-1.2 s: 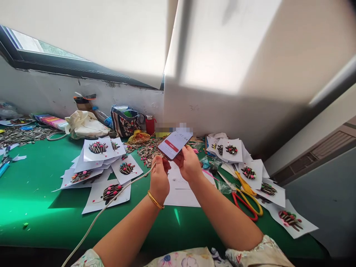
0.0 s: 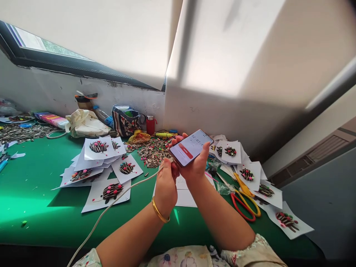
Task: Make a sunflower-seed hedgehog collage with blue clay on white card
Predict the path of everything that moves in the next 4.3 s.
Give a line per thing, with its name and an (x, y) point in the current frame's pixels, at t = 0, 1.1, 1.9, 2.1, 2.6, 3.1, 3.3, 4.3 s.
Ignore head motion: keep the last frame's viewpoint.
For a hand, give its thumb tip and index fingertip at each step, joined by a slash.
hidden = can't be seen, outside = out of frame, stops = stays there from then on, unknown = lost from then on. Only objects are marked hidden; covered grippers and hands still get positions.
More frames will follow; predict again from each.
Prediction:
smartphone: (191, 147) (186, 147) (150, 154) (149, 154) (151, 151) (152, 150) (153, 151) (143, 163)
white charging cable: (108, 207) (109, 212) (98, 220) (98, 221) (100, 218) (102, 219) (101, 219) (125, 206)
left hand: (167, 158)/(173, 166) (169, 161)/(174, 170) (144, 169)/(151, 172) (147, 170)/(155, 174) (151, 164)/(154, 170) (149, 170)/(154, 175) (147, 169)/(152, 174) (164, 186)/(162, 191)
right hand: (210, 142)/(188, 135) (200, 143)/(180, 139) (164, 146)/(148, 150) (162, 145)/(147, 149) (164, 143)/(150, 147) (165, 142)/(151, 145) (165, 142)/(152, 145) (150, 150)/(140, 158)

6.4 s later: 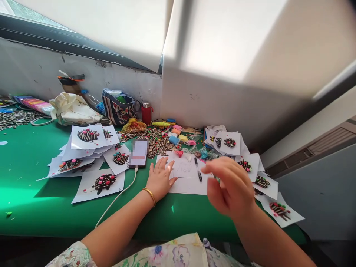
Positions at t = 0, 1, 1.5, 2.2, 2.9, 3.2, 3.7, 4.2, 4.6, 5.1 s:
small white card with hedgehog outline: (184, 166) (183, 166) (183, 166) (184, 166) (186, 158) (181, 145) (188, 153) (192, 150) stops
left hand: (174, 177)/(174, 162) (174, 167)/(173, 166) (179, 169)/(180, 169) (178, 168)/(180, 168) (181, 156)/(183, 156) (170, 147)/(170, 146) (178, 155)/(176, 154) stops
right hand: (211, 181)/(208, 168) (191, 165)/(187, 163) (190, 162)/(188, 157) (187, 161)/(187, 160) (192, 151)/(191, 149) (202, 147)/(205, 141) (186, 158)/(186, 155) (192, 155)/(191, 153) stops

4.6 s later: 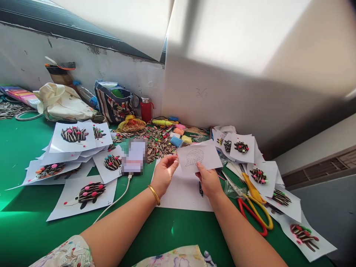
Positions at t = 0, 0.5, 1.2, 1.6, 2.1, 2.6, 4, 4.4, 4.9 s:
small white card with hedgehog outline: (199, 156) (197, 157) (193, 161) (183, 170) (193, 161) (195, 159) (189, 174) (188, 180) (188, 180)
left hand: (180, 162)/(177, 159) (179, 160)/(176, 161) (176, 157)/(174, 160) (171, 153)/(170, 155) (180, 159)/(177, 161) (183, 164)/(180, 163) (185, 168)/(182, 167) (189, 170)/(185, 168) (187, 170)/(187, 171)
right hand: (198, 162)/(196, 158) (196, 163)/(194, 160) (191, 167)/(190, 163) (185, 176)/(183, 169) (191, 167)/(190, 165) (192, 166)/(190, 162) (198, 166)/(198, 157) (186, 172)/(186, 171) (186, 174)/(184, 172)

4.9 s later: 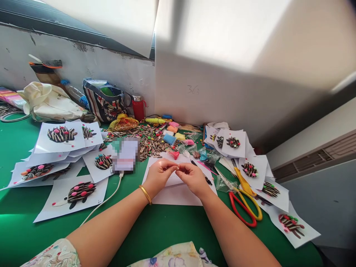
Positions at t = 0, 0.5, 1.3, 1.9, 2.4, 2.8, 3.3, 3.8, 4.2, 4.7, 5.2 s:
small white card with hedgehog outline: (175, 177) (175, 177) (175, 177) (178, 170) (173, 170) stops
small piece of white clay: (177, 168) (178, 166) (179, 167) (181, 165) (175, 174) (171, 176) stops
left hand: (177, 167)/(178, 167) (178, 167)/(177, 167) (179, 167)/(177, 170) (174, 179)/(173, 170) (169, 186)/(172, 172) (168, 185)/(170, 177) (168, 184)/(173, 175) stops
right hand: (176, 171)/(175, 169) (178, 167)/(177, 170) (181, 165)/(179, 164) (181, 164)/(182, 164) (177, 173)/(175, 172) (174, 175)/(172, 174) (179, 173)/(174, 170) (178, 177)/(171, 175) (179, 179)/(172, 178) (179, 178)/(172, 175) (179, 178)/(172, 174)

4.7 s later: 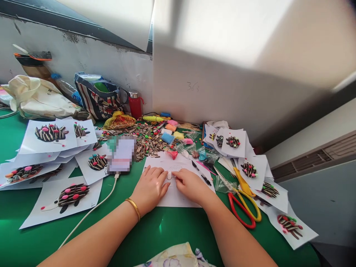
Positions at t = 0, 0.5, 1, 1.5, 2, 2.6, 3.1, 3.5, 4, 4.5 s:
right hand: (177, 179)/(170, 176) (177, 179)/(170, 175) (177, 185)/(172, 184) (180, 181)/(171, 174) (179, 182)/(169, 173) (178, 183)/(171, 181) (179, 187)/(172, 185) (180, 186)/(172, 183) (181, 183)/(172, 175) (180, 183)/(171, 174)

